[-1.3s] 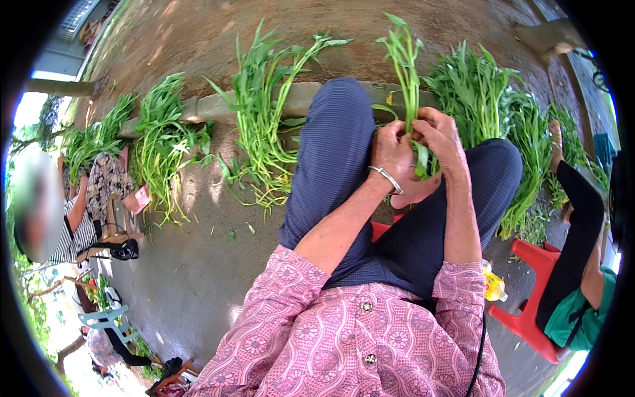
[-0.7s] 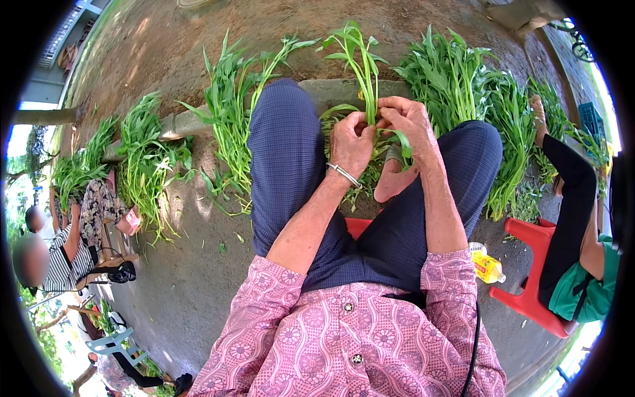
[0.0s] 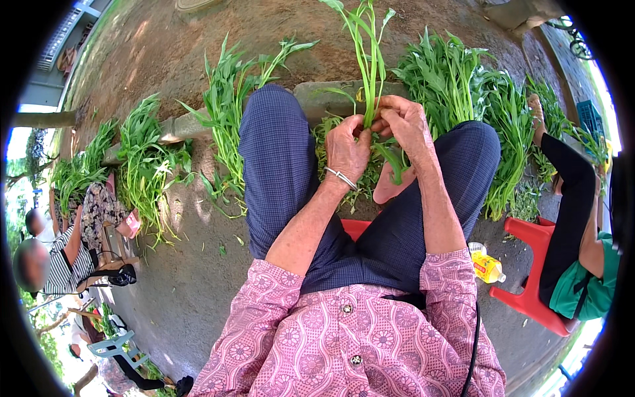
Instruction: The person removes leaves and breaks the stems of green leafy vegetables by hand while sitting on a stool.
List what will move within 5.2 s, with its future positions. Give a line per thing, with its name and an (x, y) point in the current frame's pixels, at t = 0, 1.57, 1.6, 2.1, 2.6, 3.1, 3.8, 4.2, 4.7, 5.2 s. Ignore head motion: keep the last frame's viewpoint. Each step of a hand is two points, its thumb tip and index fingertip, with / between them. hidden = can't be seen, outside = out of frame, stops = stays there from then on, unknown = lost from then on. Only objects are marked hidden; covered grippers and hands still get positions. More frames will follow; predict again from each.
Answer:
leafy water spinach stalk: (370, 81) (330, 101) (329, 99) (319, 97) stops
left hand: (367, 133)/(366, 124) (335, 106)/(336, 106) (333, 105)/(334, 105) (318, 95)/(320, 98) (317, 94)/(318, 100) (312, 93)/(314, 98) (312, 92)/(311, 92) stops
right hand: (384, 110)/(374, 104) (405, 111)/(395, 109) (404, 113)/(393, 111) (362, 145)/(359, 138) (357, 135)/(357, 134) (383, 131)/(383, 133) (384, 127)/(377, 122) (369, 141)/(366, 127) (355, 133)/(357, 129) (358, 136)/(358, 134)

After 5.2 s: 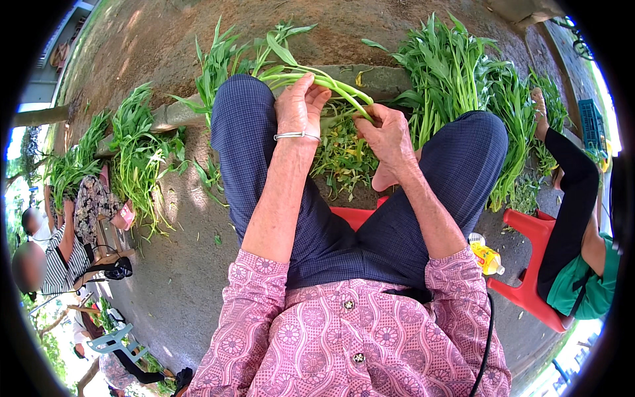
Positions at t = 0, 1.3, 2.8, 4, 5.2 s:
leafy water spinach stalk: (319, 79) (347, 77) (357, 74) (326, 78) (317, 80)
right hand: (359, 121)/(359, 119) (385, 98)/(379, 91) (381, 98)/(380, 97) (400, 96)/(401, 99) (364, 117)/(363, 104)

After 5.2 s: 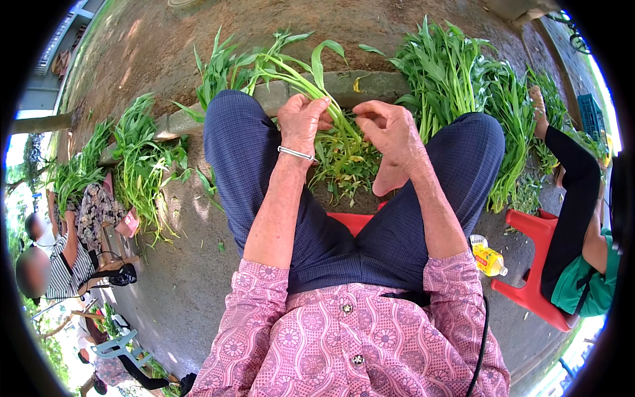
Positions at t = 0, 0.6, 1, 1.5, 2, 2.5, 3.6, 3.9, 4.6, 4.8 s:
leafy water spinach stalk: (313, 88) (316, 87) (320, 85) (362, 73) (524, 28) (478, 104) hidden hidden hidden hidden
left hand: (327, 98)/(325, 101) (338, 101)/(334, 103) (343, 103)/(339, 104) (336, 102)/(337, 102) (338, 104)/(341, 104) (339, 107)/(342, 107) (342, 109)/(345, 110) (342, 110)/(344, 111) (350, 113)/(353, 112) (361, 117)/(361, 116)
right hand: (360, 124)/(359, 111) (345, 132)/(354, 119) (350, 132)/(358, 126) (376, 109)/(381, 109) (522, 36)/(523, 37) (483, 123)/(488, 122) (481, 130)/(488, 137) (479, 133)/(485, 135) (483, 84)/(487, 78) (434, 43)/(429, 40)

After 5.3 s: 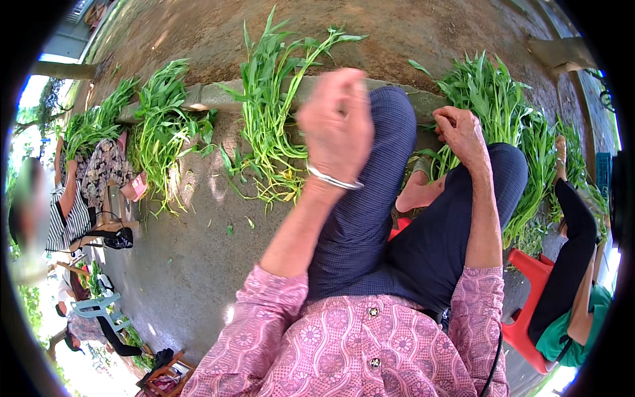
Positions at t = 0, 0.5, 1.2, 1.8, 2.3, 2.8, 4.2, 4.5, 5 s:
water spinach stalk with yellowed leaves: (295, 84) (295, 84) (302, 70) (308, 34) (454, 64) (460, 95) (415, 87) (343, 46) (436, 103)
left hand: (357, 84)/(359, 76) (273, 118)/(276, 120) (293, 91)/(288, 91) (297, 42)/(297, 39) (421, 78)/(412, 71) (404, 129)/(404, 115) (400, 102)/(402, 97) (344, 60)/(346, 54) (405, 132)/(408, 131)
right hand: (440, 117)/(437, 117) (428, 124)/(426, 120) (425, 122)/(422, 119) (416, 108)/(411, 106) (432, 88)/(435, 76) (432, 96)/(425, 95) (442, 90)/(436, 79) (485, 112)/(477, 102) (420, 107)/(412, 99)

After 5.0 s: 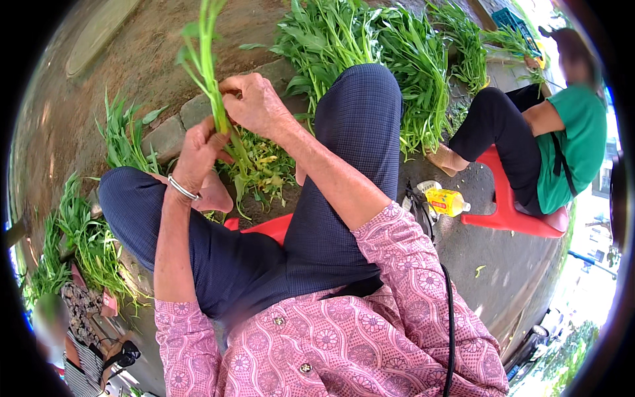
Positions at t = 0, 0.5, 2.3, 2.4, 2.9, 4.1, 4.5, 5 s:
water spinach stalk with yellowed leaves: (213, 91) (229, 84) (228, 79) (226, 80) (202, 90) (191, 92) (187, 88) (191, 85)
left hand: (229, 128)/(236, 123) (235, 127)/(235, 123) (239, 128)/(238, 125) (239, 128)/(238, 125) (220, 114)/(226, 116) (222, 122)/(222, 112) (218, 112)/(223, 114) (223, 114)/(227, 115)
right hand: (229, 96)/(223, 92) (237, 84)/(227, 86) (238, 84)/(236, 75) (239, 81)/(238, 72) (263, 83)/(253, 76) (236, 99)/(236, 101) (239, 100)/(239, 101) (249, 81)/(249, 83)

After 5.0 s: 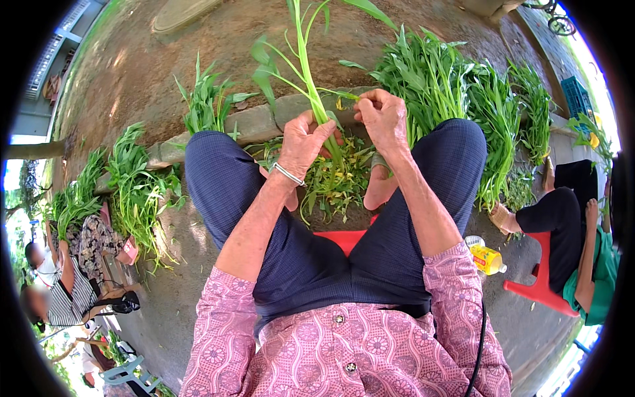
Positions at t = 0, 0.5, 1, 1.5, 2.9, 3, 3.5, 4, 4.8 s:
water spinach stalk with yellowed leaves: (310, 84) (317, 88) (309, 88) (313, 90) (339, 95) (341, 95) (313, 87) (324, 91) (326, 94)
left hand: (335, 122)/(336, 124) (338, 124)/(338, 127) (332, 119)/(333, 122) (336, 122)/(337, 123) (348, 134)/(347, 136) (350, 137)/(348, 138) (333, 122)/(333, 124) (340, 127)/(340, 126) (343, 129)/(344, 125)
right hand: (363, 100)/(360, 102) (390, 86)/(384, 82) (360, 107)/(353, 104) (346, 109)/(341, 115) (381, 88)/(375, 89) (385, 84)/(378, 87) (369, 110)/(364, 102) (357, 102)/(349, 105) (354, 116)/(350, 116)

